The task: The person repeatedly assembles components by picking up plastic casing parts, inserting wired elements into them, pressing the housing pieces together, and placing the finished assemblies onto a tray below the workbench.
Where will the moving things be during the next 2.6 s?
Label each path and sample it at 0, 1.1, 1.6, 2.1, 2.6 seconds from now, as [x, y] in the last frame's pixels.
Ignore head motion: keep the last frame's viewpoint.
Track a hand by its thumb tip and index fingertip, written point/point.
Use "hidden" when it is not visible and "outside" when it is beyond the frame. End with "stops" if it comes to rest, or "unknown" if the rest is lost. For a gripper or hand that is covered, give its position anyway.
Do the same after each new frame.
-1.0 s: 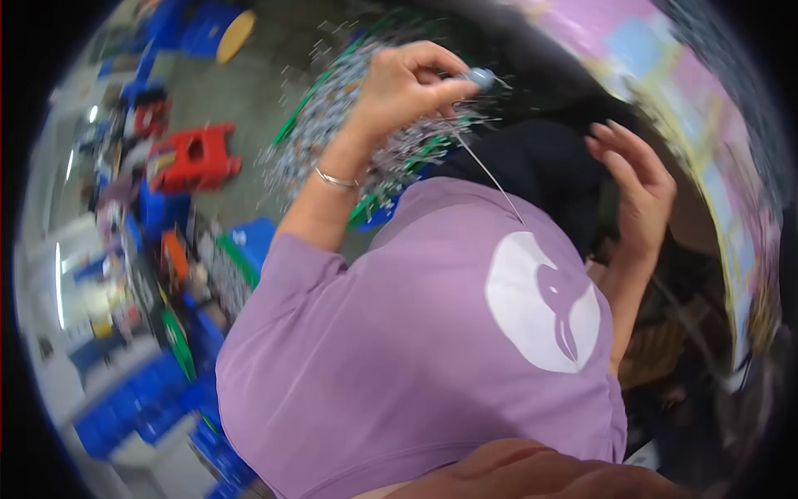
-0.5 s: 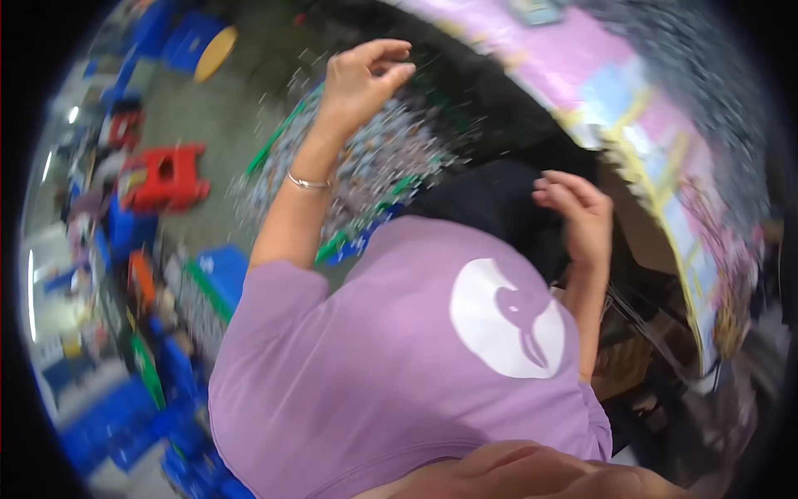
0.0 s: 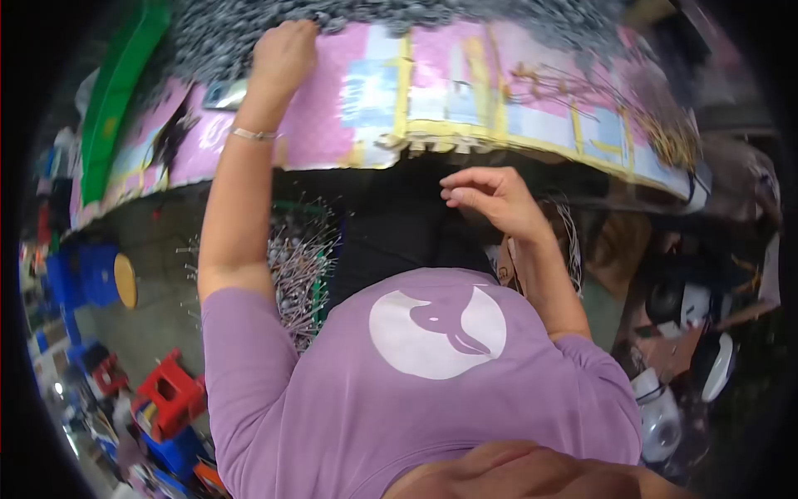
small round gray plastic casing: hidden [442, 181] [443, 168] [437, 189] [448, 232]
thin wired element with tan end: hidden [532, 88] [449, 197] [439, 229] [450, 259]
left hand: [308, 38]/[313, 32] [445, 187]/[446, 162] [437, 182]/[439, 147] [425, 180]/[438, 167] [441, 214]/[452, 206]
right hand: [457, 193]/[447, 185] [462, 88]/[455, 86] [465, 195]/[463, 185] [451, 198]/[451, 184] [467, 190]/[452, 188]

